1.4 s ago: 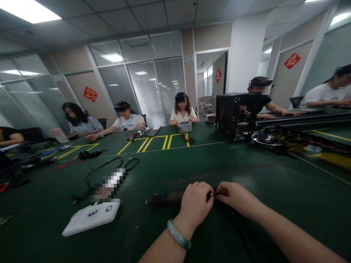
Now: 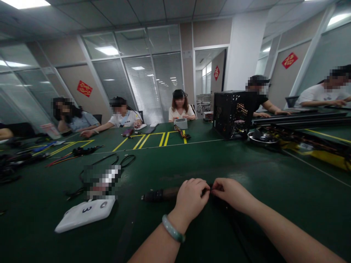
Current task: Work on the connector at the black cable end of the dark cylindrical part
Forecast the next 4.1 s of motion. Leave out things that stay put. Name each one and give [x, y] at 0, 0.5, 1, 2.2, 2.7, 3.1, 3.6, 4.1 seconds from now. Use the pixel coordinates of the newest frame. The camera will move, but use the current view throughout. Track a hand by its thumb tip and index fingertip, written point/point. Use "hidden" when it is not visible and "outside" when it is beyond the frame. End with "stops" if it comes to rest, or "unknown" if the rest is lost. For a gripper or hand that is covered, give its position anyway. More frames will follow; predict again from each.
left hand: [208, 192]/[210, 189] [208, 191]/[210, 189] [205, 188]/[207, 186] [209, 192]/[210, 176] [213, 196]/[213, 179] [212, 192]/[209, 191] [203, 193]/[200, 188] [207, 201]/[203, 193]
right hand: [214, 191]/[213, 192] [213, 190]/[213, 191] [211, 188]/[206, 186] unknown

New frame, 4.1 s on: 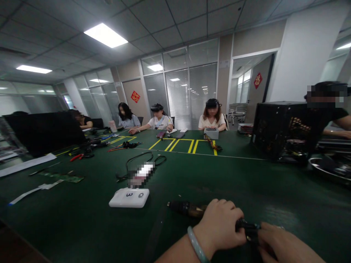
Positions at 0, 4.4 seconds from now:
left hand: [247, 233]/[242, 222] [246, 224]/[246, 219]
right hand: [261, 246]/[263, 253] [252, 232]/[253, 236]

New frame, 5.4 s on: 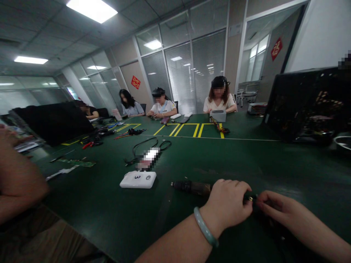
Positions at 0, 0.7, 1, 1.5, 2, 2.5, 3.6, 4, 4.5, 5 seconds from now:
left hand: [252, 201]/[251, 194] [254, 204]/[252, 200] [251, 202]/[252, 199] [251, 202]/[252, 198] [255, 202]/[251, 199] [253, 202]/[253, 199] [251, 202]/[252, 198] [252, 201]/[257, 201] [251, 202]/[252, 199] [251, 201]/[252, 199]

